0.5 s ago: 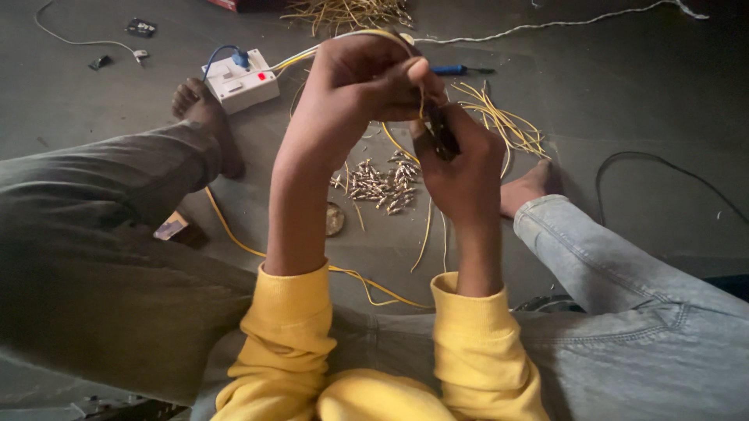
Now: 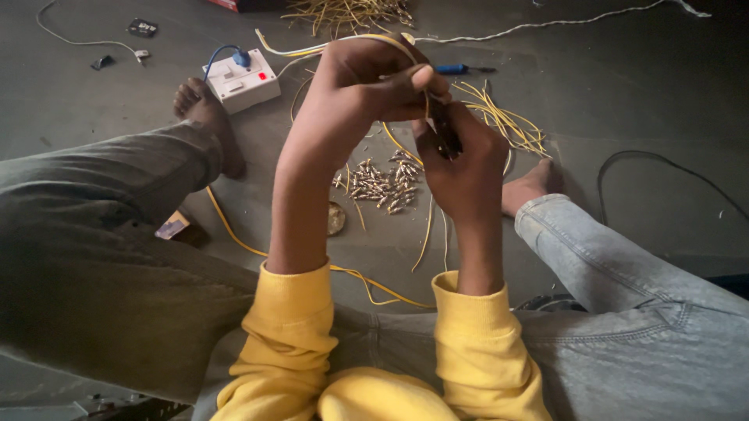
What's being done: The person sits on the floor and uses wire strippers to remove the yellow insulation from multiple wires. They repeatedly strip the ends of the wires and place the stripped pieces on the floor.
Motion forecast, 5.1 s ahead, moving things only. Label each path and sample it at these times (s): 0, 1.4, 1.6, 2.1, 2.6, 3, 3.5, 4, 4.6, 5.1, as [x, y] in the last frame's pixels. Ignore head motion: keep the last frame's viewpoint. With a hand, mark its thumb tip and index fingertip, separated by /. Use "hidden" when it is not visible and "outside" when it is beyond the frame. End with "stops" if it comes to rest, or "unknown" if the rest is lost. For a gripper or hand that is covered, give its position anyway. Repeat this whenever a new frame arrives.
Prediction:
wire strippers with red and blue handles: [444, 132] [484, 118] [492, 113] [447, 129] [453, 123] [455, 126] [452, 132] [500, 106] [474, 117] [477, 117]
yellow and white wire bunch: [374, 36] [431, 96] [437, 111] [428, 108] [432, 103] [438, 101] [428, 105] [450, 93] [453, 76] [452, 83]
left hand: [426, 68]/[430, 78] [435, 96]/[426, 81] [433, 112]/[437, 104] [423, 106]/[426, 104] [427, 109]/[425, 99] [435, 104]/[432, 96] [435, 123]/[425, 100] [463, 79]/[414, 84] [454, 85]/[449, 82] [456, 93]/[457, 88]
right hand: [416, 120]/[436, 124] [448, 116]/[450, 111] [453, 110]/[456, 103] [423, 135]/[433, 110] [433, 115]/[447, 121] [438, 122]/[440, 111] [427, 126]/[440, 123] [469, 110]/[488, 108] [454, 117]/[463, 108] [449, 113]/[464, 119]

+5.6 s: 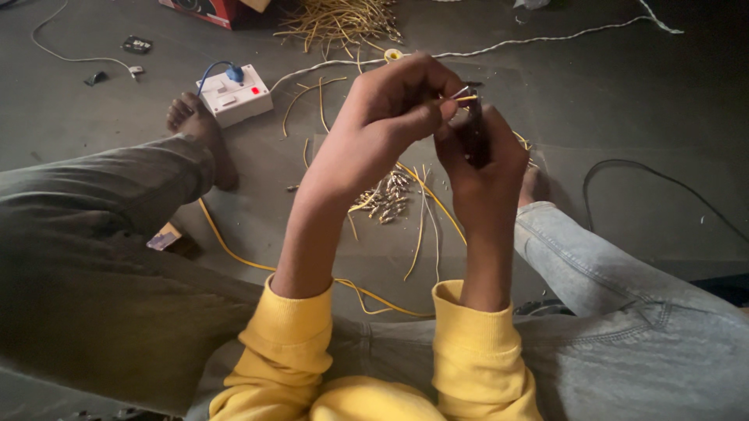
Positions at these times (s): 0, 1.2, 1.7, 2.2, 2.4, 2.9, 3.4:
wire strippers with red and blue handles: [474, 129] [482, 124] [424, 141] [480, 136] [473, 176] [472, 129] [436, 164]
yellow and white wire bunch: [451, 99] [421, 72] [375, 107] [441, 120] [443, 190] [420, 207] [420, 207]
short yellow and white wire pair: [311, 155] [311, 155] [311, 155] [311, 155] [311, 155] [336, 135] [339, 119]
left hand: [454, 108]/[455, 100] [435, 55]/[450, 29] [375, 30]/[369, 28] [307, 74]/[300, 71] [315, 123]/[304, 123] [319, 166]/[315, 163] [335, 107]/[333, 115]
right hand: [439, 127]/[450, 132] [453, 118]/[462, 106] [387, 158]/[392, 155] [460, 141]/[461, 144] [460, 178]/[466, 183] [464, 130]/[470, 123] [449, 138]/[447, 134]

